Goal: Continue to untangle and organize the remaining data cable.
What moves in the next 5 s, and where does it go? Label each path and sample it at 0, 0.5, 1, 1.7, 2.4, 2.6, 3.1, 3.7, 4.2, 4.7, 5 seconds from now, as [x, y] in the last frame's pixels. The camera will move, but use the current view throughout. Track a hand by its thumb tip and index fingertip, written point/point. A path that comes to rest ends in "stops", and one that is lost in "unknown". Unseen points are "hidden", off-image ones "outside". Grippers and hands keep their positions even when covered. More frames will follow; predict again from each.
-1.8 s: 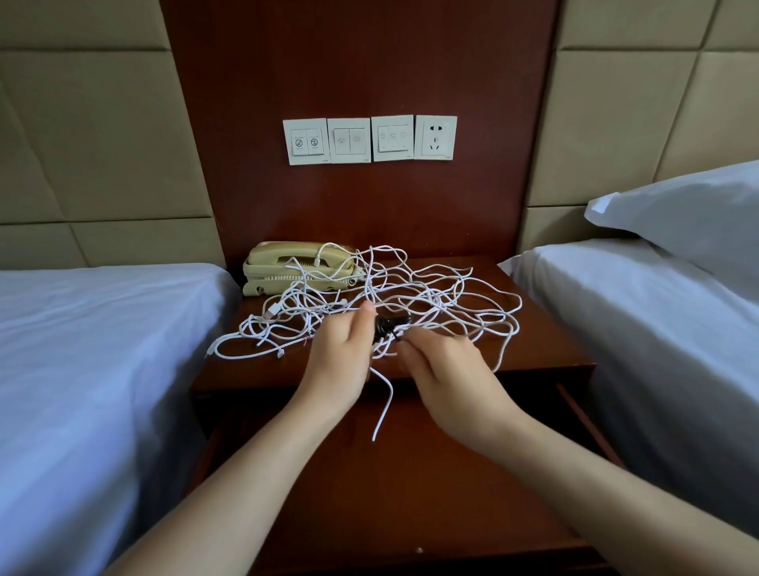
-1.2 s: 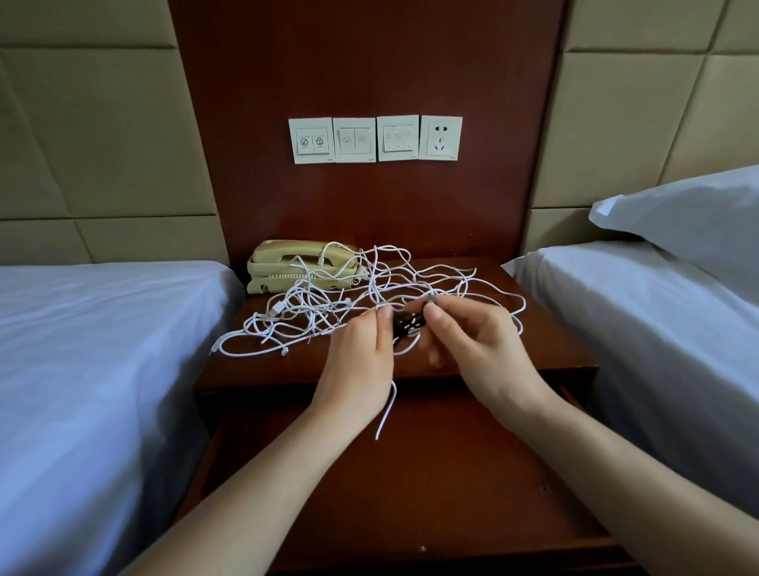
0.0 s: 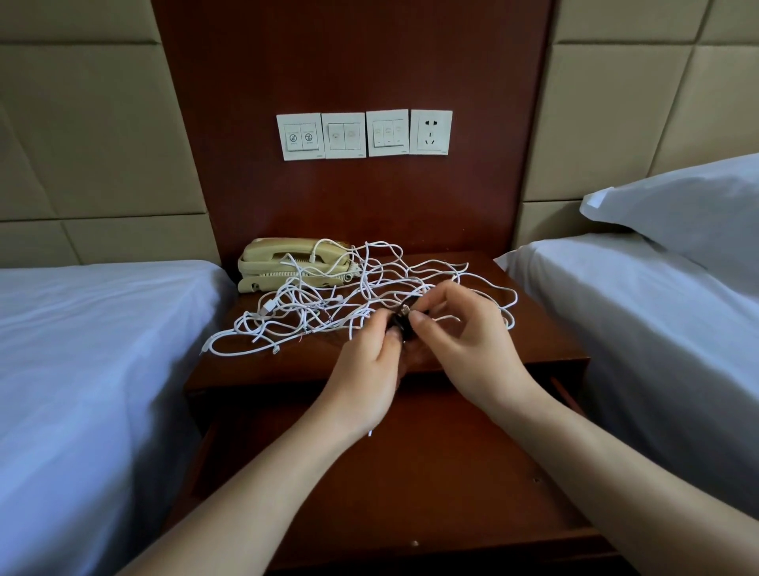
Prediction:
black data cable: [401, 323] [412, 334] [409, 347] [405, 353] [404, 339] [402, 338] [386, 338] [392, 331] [391, 334] [397, 366] [358, 430]
left hand: [396, 323]/[411, 341] [399, 326]/[407, 358] [399, 343]/[404, 369] [398, 345]/[405, 371] [394, 327]/[405, 348] [395, 325]/[404, 346] [384, 332]/[396, 343] [389, 345]/[400, 347] [393, 341]/[400, 344] [393, 352]/[413, 367] [363, 411]/[363, 403]
right hand: [414, 317]/[414, 320] [411, 326]/[413, 326] [410, 353]/[407, 335] [418, 348]/[401, 345] [404, 335]/[403, 329] [404, 331]/[398, 329] [398, 329]/[394, 325] [406, 324]/[404, 322] [399, 329]/[396, 330] [406, 334]/[403, 336] [366, 391]/[368, 395]

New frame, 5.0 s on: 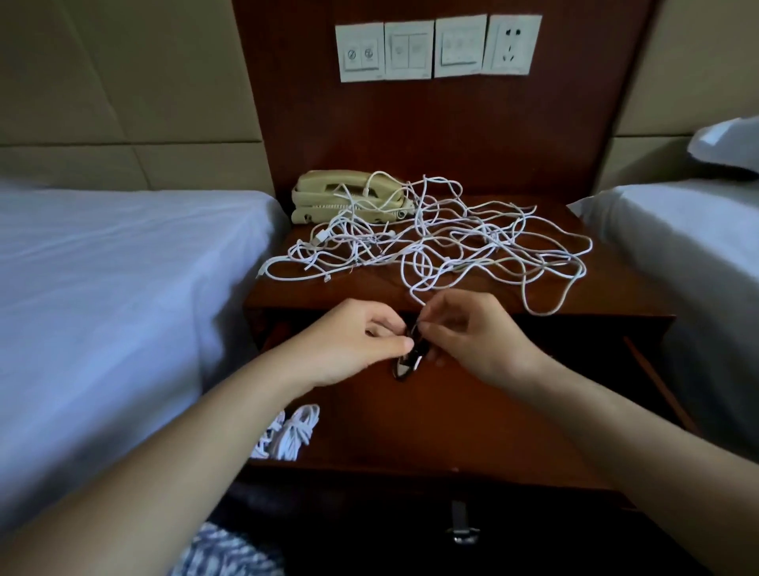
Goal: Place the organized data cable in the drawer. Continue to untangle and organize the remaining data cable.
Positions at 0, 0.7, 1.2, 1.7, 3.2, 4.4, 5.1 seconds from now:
black data cable: [412, 353] [323, 437] [327, 418] stops
white data cable: hidden hidden hidden hidden [397, 206] [448, 233] [455, 231]
left hand: [414, 341]/[415, 333] [331, 420]/[323, 420] [348, 364]/[329, 373] [401, 250]/[405, 259] [412, 216]/[412, 192] [367, 227]/[368, 243] [432, 230]/[420, 242]
right hand: [418, 323]/[420, 326] [340, 419]/[337, 416] [364, 358]/[355, 365] [454, 216]/[446, 200] [539, 234]/[539, 229] [531, 213]/[536, 231] [484, 214]/[505, 245]

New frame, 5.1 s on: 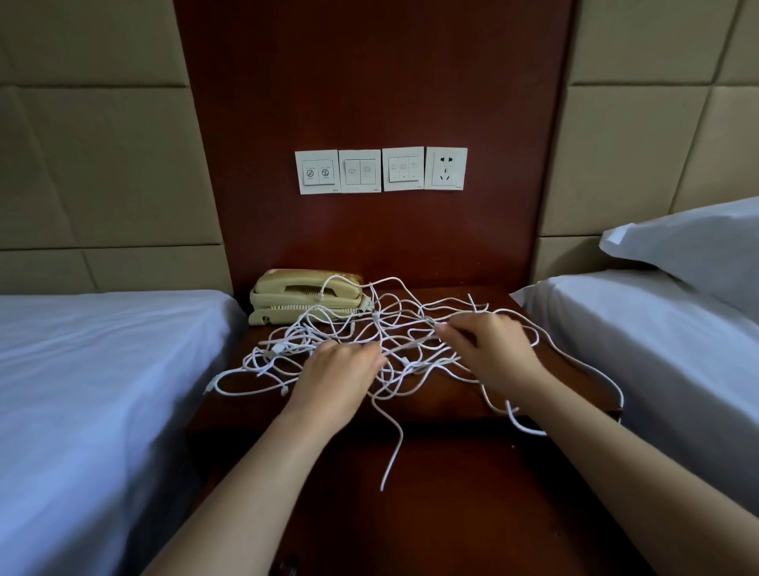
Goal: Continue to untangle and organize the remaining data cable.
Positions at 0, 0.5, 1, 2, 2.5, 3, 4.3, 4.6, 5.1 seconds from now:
white data cable: [409, 342] [411, 324] [395, 310] [350, 329] [399, 333] [392, 354] [369, 351] [396, 342] [398, 346]
left hand: [387, 343]/[377, 353] [332, 321]/[333, 338] [375, 310]/[371, 328] [342, 309]/[344, 335] [390, 304]/[399, 335] [404, 321]/[394, 375] [361, 306]/[375, 340] [409, 325]/[409, 349] [408, 308]/[406, 342]
right hand: [435, 325]/[457, 355] [500, 300]/[505, 321] [421, 291]/[424, 323] [502, 295]/[484, 302] [422, 335]/[437, 360] [446, 298]/[445, 319] [378, 350]/[386, 376] [392, 307]/[405, 333] [411, 312]/[422, 349]

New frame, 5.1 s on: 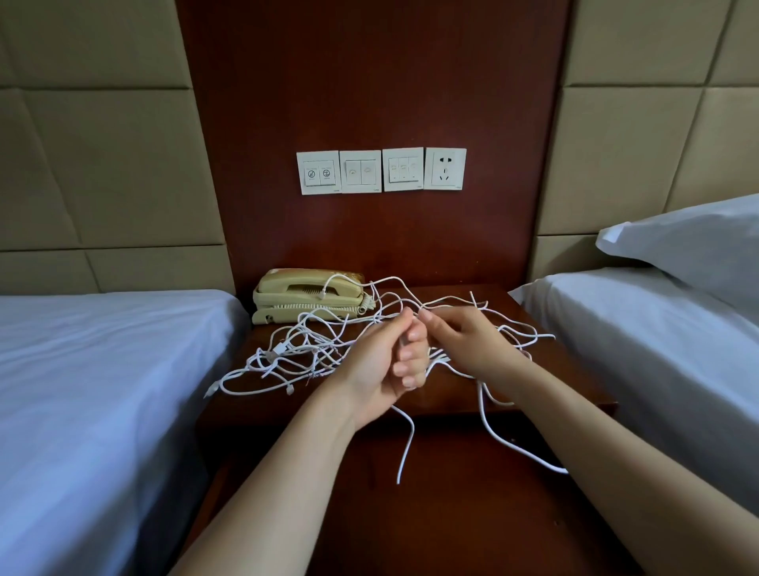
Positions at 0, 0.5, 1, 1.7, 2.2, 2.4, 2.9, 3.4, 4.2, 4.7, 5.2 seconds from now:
white data cable: [402, 342] [379, 344] [384, 350] [421, 353] [399, 347] [400, 346] [382, 341] [413, 355] [423, 358] [406, 352] [389, 344]
left hand: [412, 305]/[411, 338] [372, 296]/[383, 319] [374, 302]/[397, 327] [420, 296]/[440, 357] [404, 297]/[417, 331] [396, 294]/[414, 321] [363, 290]/[387, 308] [396, 300]/[443, 348] [439, 318]/[443, 357] [406, 304]/[418, 332] [372, 292]/[394, 314]
right hand: [414, 309]/[425, 345] [390, 379]/[403, 410] [396, 371]/[406, 394] [421, 303]/[445, 333] [417, 339]/[434, 377] [417, 353]/[426, 384] [396, 376]/[416, 395] [415, 325]/[429, 347] [427, 317]/[446, 349] [422, 343]/[441, 378] [395, 373]/[429, 394]

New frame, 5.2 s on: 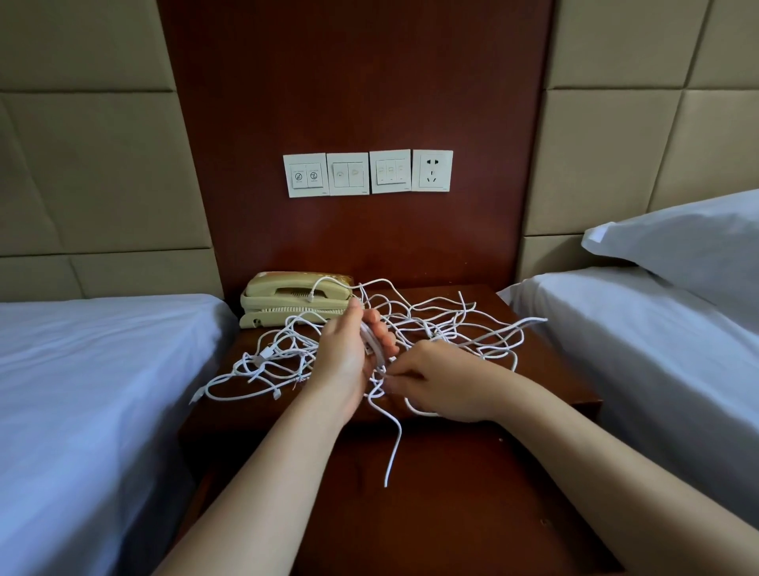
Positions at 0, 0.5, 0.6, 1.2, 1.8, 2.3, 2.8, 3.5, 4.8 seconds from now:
white data cable: [374, 347] [395, 362] [402, 362] [401, 362] [376, 347] [369, 345] [398, 363] [390, 356] [369, 339]
left hand: [357, 295]/[378, 317] [392, 319]/[421, 339] [395, 311]/[434, 337] [413, 315]/[417, 357] [367, 300]/[386, 327] [347, 299]/[374, 321] [380, 296]/[437, 348] [423, 323]/[404, 353] [377, 302]/[376, 339]
right hand: [379, 376]/[412, 396] [386, 327]/[407, 353] [393, 324]/[409, 344] [408, 312]/[435, 345] [391, 367]/[409, 392] [374, 379]/[416, 392] [382, 335]/[407, 352] [401, 324]/[415, 341] [474, 288]/[474, 266]

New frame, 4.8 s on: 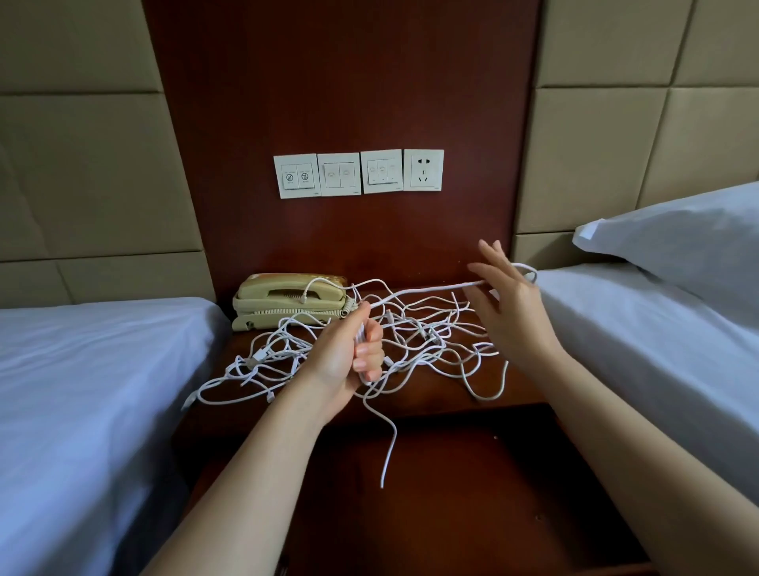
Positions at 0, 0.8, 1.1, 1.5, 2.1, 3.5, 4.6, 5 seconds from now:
white data cable: [362, 340] [372, 343] [360, 346] [357, 348] [394, 369] [355, 340] [371, 351] [367, 347]
left hand: [369, 302]/[369, 339] [379, 311]/[382, 355] [354, 297]/[371, 326] [352, 301]/[368, 319] [392, 305]/[422, 368] [364, 310]/[359, 345] [379, 317]/[376, 358] [364, 306]/[360, 342]
right hand: [466, 287]/[465, 265] [424, 314]/[440, 337] [385, 362]/[390, 369] [367, 366]/[373, 376] [388, 332]/[406, 331] [485, 281]/[482, 287] [426, 306]/[424, 304] [392, 345]/[396, 353]

